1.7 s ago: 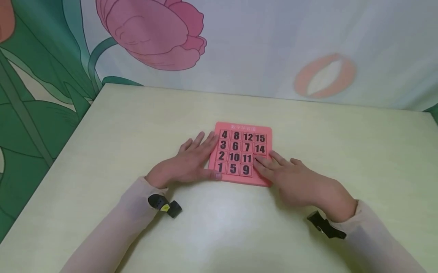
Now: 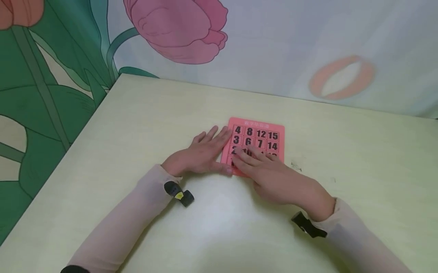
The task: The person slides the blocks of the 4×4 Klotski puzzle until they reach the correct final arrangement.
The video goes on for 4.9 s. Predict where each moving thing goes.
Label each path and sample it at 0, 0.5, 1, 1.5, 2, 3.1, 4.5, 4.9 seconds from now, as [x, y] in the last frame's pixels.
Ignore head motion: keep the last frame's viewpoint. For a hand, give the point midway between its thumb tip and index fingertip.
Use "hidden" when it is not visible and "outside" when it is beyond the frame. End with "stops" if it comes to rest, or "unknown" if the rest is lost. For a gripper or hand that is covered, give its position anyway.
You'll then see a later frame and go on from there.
pink number 2 tile: [234, 150] [234, 150] [235, 150] [233, 160] stops
pink number 3 tile: [236, 140] [236, 140] [236, 140] [236, 140] [235, 150] stops
pink number 4 tile: [237, 130] [237, 130] [237, 130] [237, 130] [237, 130] [236, 139] stops
pink number 15 tile: [273, 136] [273, 136] [273, 136] [273, 136] [273, 136] [273, 136] [262, 132] [261, 132]
right hand: [242, 167] [250, 172] [236, 161] [238, 161] [236, 159] [240, 144] [240, 136] [266, 146]

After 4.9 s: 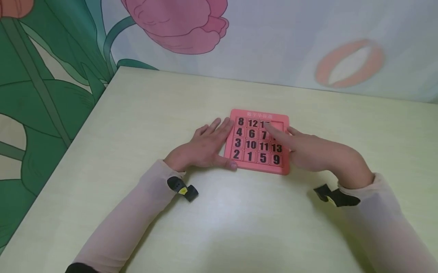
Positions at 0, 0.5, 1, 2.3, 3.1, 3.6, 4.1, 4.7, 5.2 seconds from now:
pink number 2 tile: [237, 154] [237, 154] [237, 154] [237, 154] [237, 154] [249, 154] hidden hidden hidden
pink number 3 tile: [238, 143] [238, 143] [238, 143] [238, 143] [238, 143] [238, 143] [236, 153] stops
pink number 4 tile: [240, 132] [240, 132] [240, 132] [240, 132] [240, 132] [240, 132] [240, 132] [238, 142] [238, 142]
pink number 5 tile: [263, 158] [263, 158] [263, 158] [277, 159] hidden hidden hidden hidden hidden
pink number 6 tile: [252, 133] [252, 133] [252, 133] [252, 133] [252, 133] [252, 133] [252, 133] [252, 133] [240, 131]
pink number 13 tile: [276, 148] [276, 148] [277, 138] stops
right hand: [270, 139] [275, 137] [274, 150] [285, 163] [252, 160] [249, 155] [240, 156] [242, 153] [234, 149]

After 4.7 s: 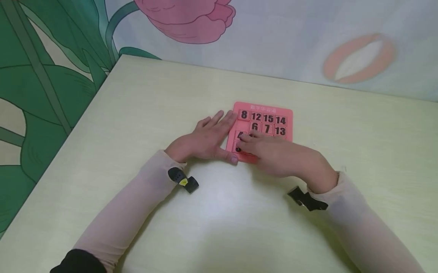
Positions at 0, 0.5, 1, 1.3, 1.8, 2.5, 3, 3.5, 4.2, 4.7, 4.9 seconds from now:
pink number 6 tile: [255, 127] [243, 126] [255, 127] hidden hidden hidden [256, 127] stops
pink number 8 tile: [244, 114] [244, 114] [244, 114] [244, 116] [242, 126] stops
pink number 9 tile: [286, 145] [286, 145] [286, 145] [286, 145] [286, 145] [286, 145] [286, 145] [286, 145] [284, 142] [281, 130] [281, 130]
pink number 12 tile: [256, 117] [256, 117] [256, 117] [254, 117] [250, 117] [246, 117] stops
pink number 13 tile: [280, 131] [280, 131] hidden hidden hidden hidden hidden [281, 133] [282, 119] stops
pink number 14 tile: [281, 121] [281, 121] [281, 121] [281, 121] [281, 121] [281, 121] [281, 120] [269, 118] stops
pink number 15 tile: [268, 118] [268, 118] [268, 118] [268, 118] [268, 118] [268, 120] [257, 117] stops
right hand: [245, 149] [236, 144] [250, 140] [243, 127] [246, 132] [243, 129] [248, 125] [281, 138] [290, 145] [291, 147] [291, 153]

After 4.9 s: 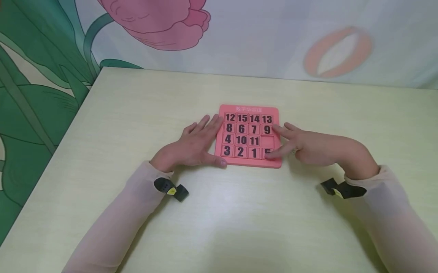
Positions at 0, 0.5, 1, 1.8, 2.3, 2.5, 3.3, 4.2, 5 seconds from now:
pink number 1 tile: [254, 153] [254, 152] [268, 152] stops
pink number 3 tile: [227, 151] [227, 151] [227, 151] [227, 151] [241, 150] stops
pink number 4 tile: [228, 139] [228, 139] [228, 139] [228, 139] [228, 139] [228, 139] [227, 149] stops
pink number 5 tile: [268, 154] [267, 140] stops
pink number 8 tile: [229, 128] [229, 128] [229, 128] [229, 128] [229, 128] [229, 128] [229, 128] [228, 137] [229, 138]
right hand: [278, 151] [265, 151] [274, 145] [248, 151] [251, 154] [248, 150] [232, 151] [232, 145] [232, 129]

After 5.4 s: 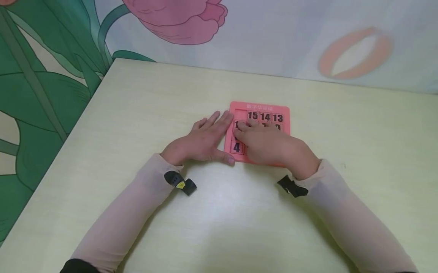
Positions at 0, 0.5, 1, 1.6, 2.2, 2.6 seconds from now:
pink number 13 tile: [278, 118] [278, 118] [278, 118] [272, 117] [266, 117] [265, 117]
pink number 14 tile: [266, 117] hidden hidden [254, 115] stops
pink number 15 tile: [253, 115] [252, 116] [241, 114] stops
right hand: [238, 139] [246, 130] [248, 128] [249, 124] [252, 124] [269, 115]

